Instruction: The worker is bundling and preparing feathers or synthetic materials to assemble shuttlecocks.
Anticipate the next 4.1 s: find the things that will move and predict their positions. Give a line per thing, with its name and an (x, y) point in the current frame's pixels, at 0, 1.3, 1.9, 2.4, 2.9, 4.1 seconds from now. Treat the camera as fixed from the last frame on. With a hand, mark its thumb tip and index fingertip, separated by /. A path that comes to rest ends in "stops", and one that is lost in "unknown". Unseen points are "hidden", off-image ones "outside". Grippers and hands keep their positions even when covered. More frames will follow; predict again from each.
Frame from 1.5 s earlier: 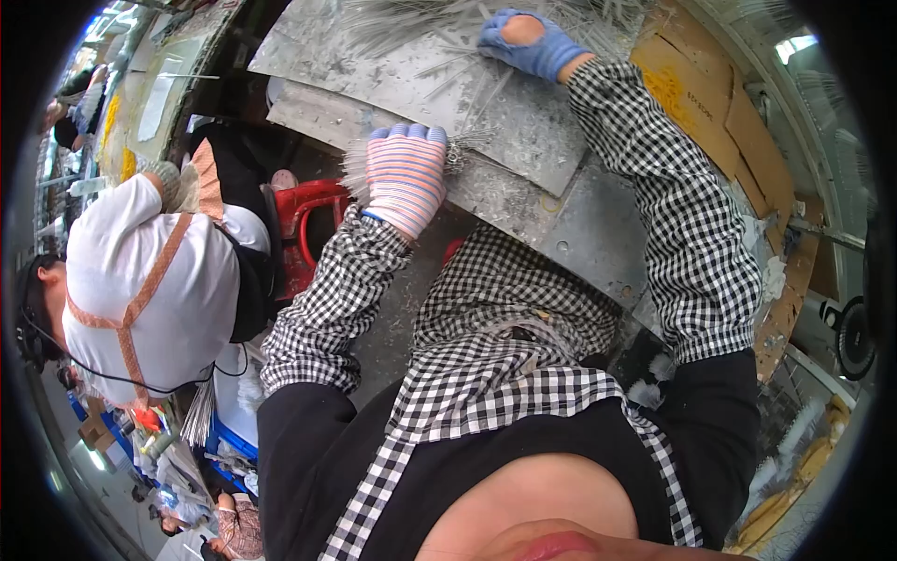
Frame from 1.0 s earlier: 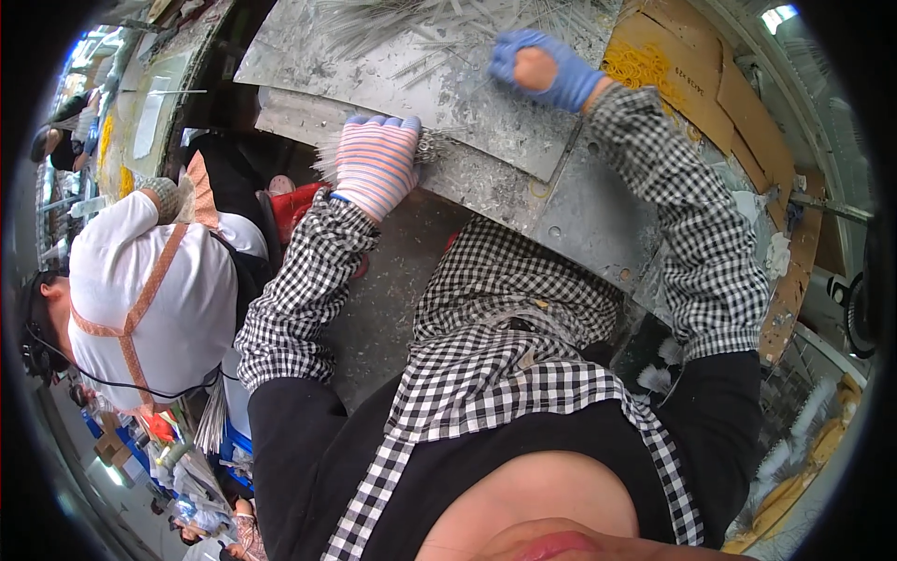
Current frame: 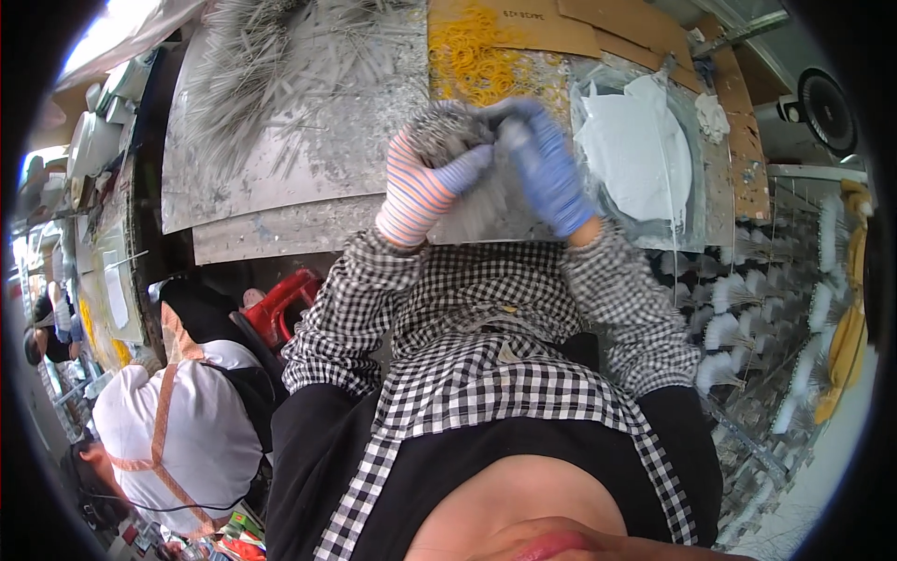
bundle of thin wire brushes with white bristles: (460, 154) hidden hidden (410, 238) (418, 243) (422, 253)
left hand: (489, 158)/(479, 120) (508, 186)/(500, 150) (484, 166)/(477, 135) (353, 205)/(376, 192) (356, 206)/(375, 193) (360, 229)/(370, 209)
right hand: (514, 119)/(500, 111) (415, 220)/(384, 138) (418, 201)/(404, 150) (473, 246)/(466, 227) (507, 239)/(508, 224) (476, 242)/(476, 224)

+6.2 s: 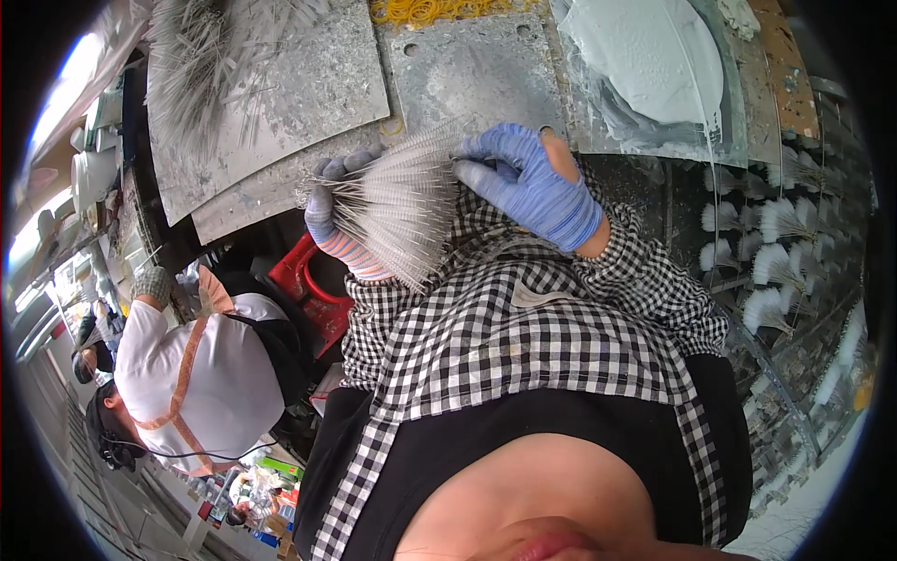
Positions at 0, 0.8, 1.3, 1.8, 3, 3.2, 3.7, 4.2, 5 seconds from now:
bundle of thin wire brushes with white bristles: (395, 203) (391, 201) (387, 200) (380, 200) (471, 94) (482, 116) (497, 106) (492, 95) (483, 77)
left hand: (310, 195)/(327, 164) (309, 186)/(332, 150) (303, 184)/(321, 161) (305, 191)/(312, 167) (518, 107)/(503, 74) (516, 116)/(501, 67) (527, 111)/(518, 71) (536, 107)/(521, 60) (528, 121)/(461, 27)
right hand: (460, 171)/(467, 158) (480, 146)/(459, 146) (450, 170)/(444, 139) (543, 94)/(527, 90) (460, 132)/(461, 60) (454, 122)/(454, 62) (462, 142)/(458, 86) (407, 147)/(399, 79) (462, 140)/(465, 47)

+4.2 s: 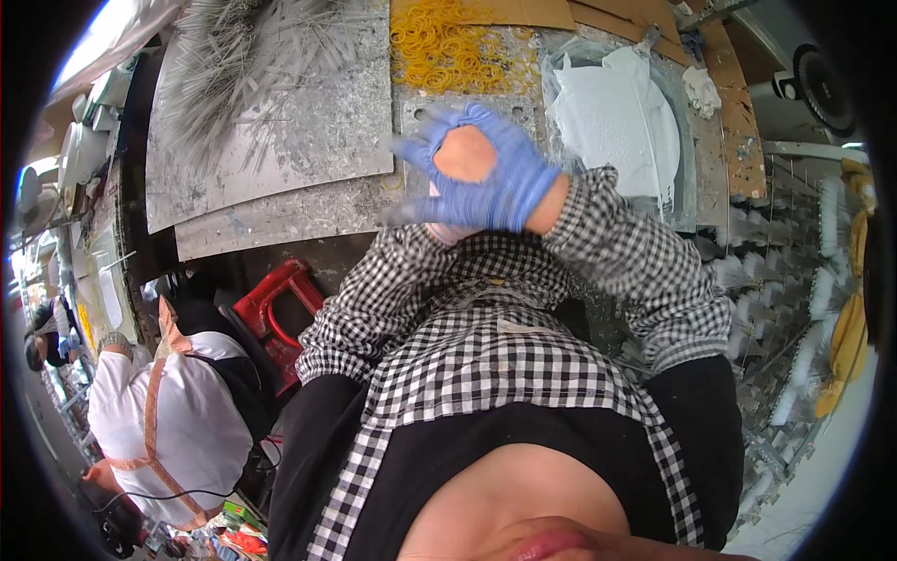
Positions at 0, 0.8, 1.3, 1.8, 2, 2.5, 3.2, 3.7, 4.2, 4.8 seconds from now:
bundle of thin wire brushes with white bristles: (488, 166) (482, 150) (481, 180) (475, 202) (473, 208) (463, 235) (544, 225) (479, 239) (490, 240) (527, 297)
left hand: (526, 181)/(519, 140) (515, 192)/(475, 104) (471, 218)/(473, 125) (471, 216)/(470, 137) (476, 234)/(472, 153) (468, 270)/(461, 249) (415, 277)/(420, 262) (460, 247)/(494, 249) (510, 331)/(495, 247) (543, 343)/(565, 237)
right hand: (412, 203)/(411, 140) (455, 203)/(469, 120) (476, 204)/(478, 130) (483, 208)/(482, 145) (477, 221)/(484, 154) (461, 286)/(460, 245) (518, 270)/(518, 231) (463, 303)/(480, 234) (483, 315)/(485, 244) (498, 339)/(471, 264)

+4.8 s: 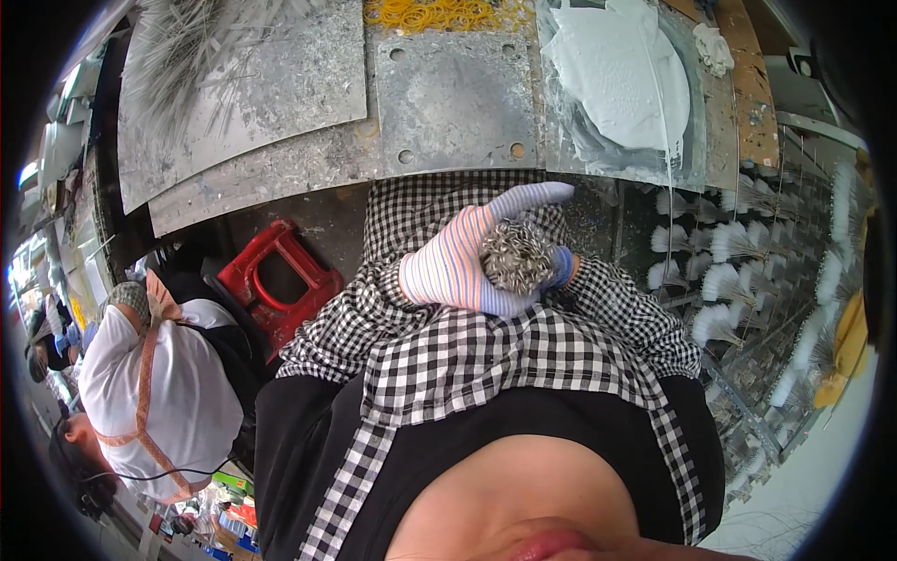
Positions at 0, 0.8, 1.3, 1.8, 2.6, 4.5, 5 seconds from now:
bundle of thin wire brushes with white bristles: (516, 255) (479, 112) hidden hidden hidden (396, 117) (329, 159)
left hand: (532, 309)/(558, 189) (509, 118)/(501, 79) (514, 106)/(507, 64) unknown
right hand: (485, 299)/(455, 217) (457, 117)/(465, 63) (372, 121)/(344, 18) (397, 122)/(411, 54) (346, 184)/(337, 108) (263, 62)/(264, 44) (398, 166)/(392, 149)

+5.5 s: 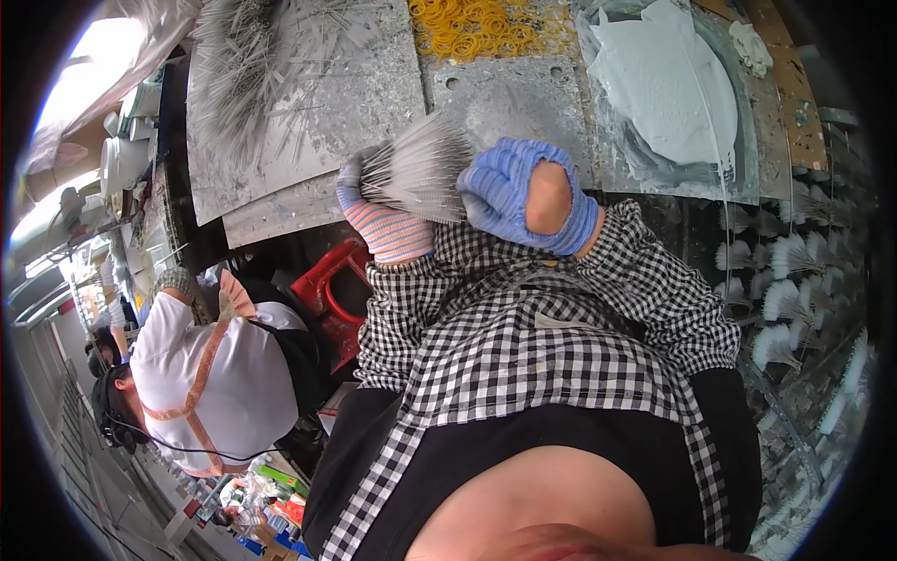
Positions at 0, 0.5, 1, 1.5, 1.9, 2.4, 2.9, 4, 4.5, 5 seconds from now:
bundle of thin wire brushes with white bristles: (418, 171) (513, 143) (520, 110) (532, 164) (536, 235) (528, 118) (525, 150) (530, 138) (529, 142) (528, 145)
left hand: (346, 168)/(368, 144) (545, 148)/(534, 117) (562, 128)/(549, 91) (589, 191)/(561, 142) (578, 284)/(609, 158) (568, 130)/(546, 68) (474, 116)/(560, 89) (563, 134)/(548, 104) (555, 131)/(535, 86) (559, 122)/(545, 83)
right hand: (473, 202)/(467, 181) (552, 137)/(545, 111) (505, 180)/(524, 87) (521, 239)/(511, 168) (548, 311)/(500, 222) (499, 164)/(508, 89) (504, 192)/(500, 129) (508, 153)/(512, 93) (425, 162)/(382, 99) (432, 182)/(393, 123)

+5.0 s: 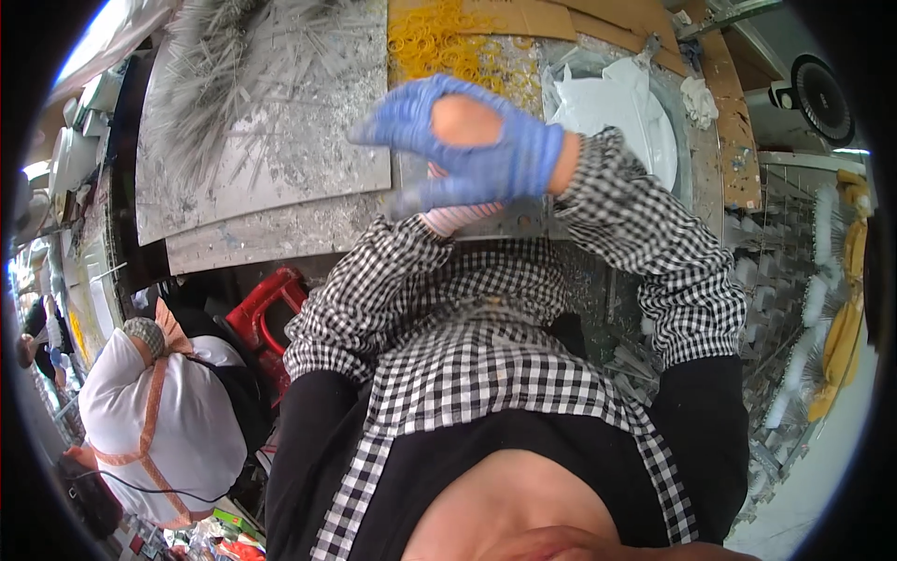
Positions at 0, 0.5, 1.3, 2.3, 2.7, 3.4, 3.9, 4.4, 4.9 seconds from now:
bundle of thin wire brushes with white bristles: (496, 198) (496, 202) (478, 183) (469, 193) (535, 262) (514, 257) (515, 177) (528, 158) (537, 144)
yellow rubber band: hidden hidden hidden (549, 196) (527, 190) (507, 219) (511, 194) (520, 170) (526, 153)
left hand: (527, 178)/(521, 141) (517, 201)/(511, 166) (500, 186)/(487, 164) (497, 199)/(497, 176) (539, 257)/(526, 211) (481, 280)/(491, 244) (524, 201)/(524, 108) (565, 159)/(547, 131) (543, 98)/(535, 95)
right hand: (412, 232)/(374, 165) (461, 68)/(458, 57) (438, 63)/(439, 53) (540, 206)/(516, 169) (529, 136)/(521, 110) (527, 232)/(479, 179) (525, 221)/(532, 133) (468, 190)/(470, 135) (484, 183)/(482, 130)

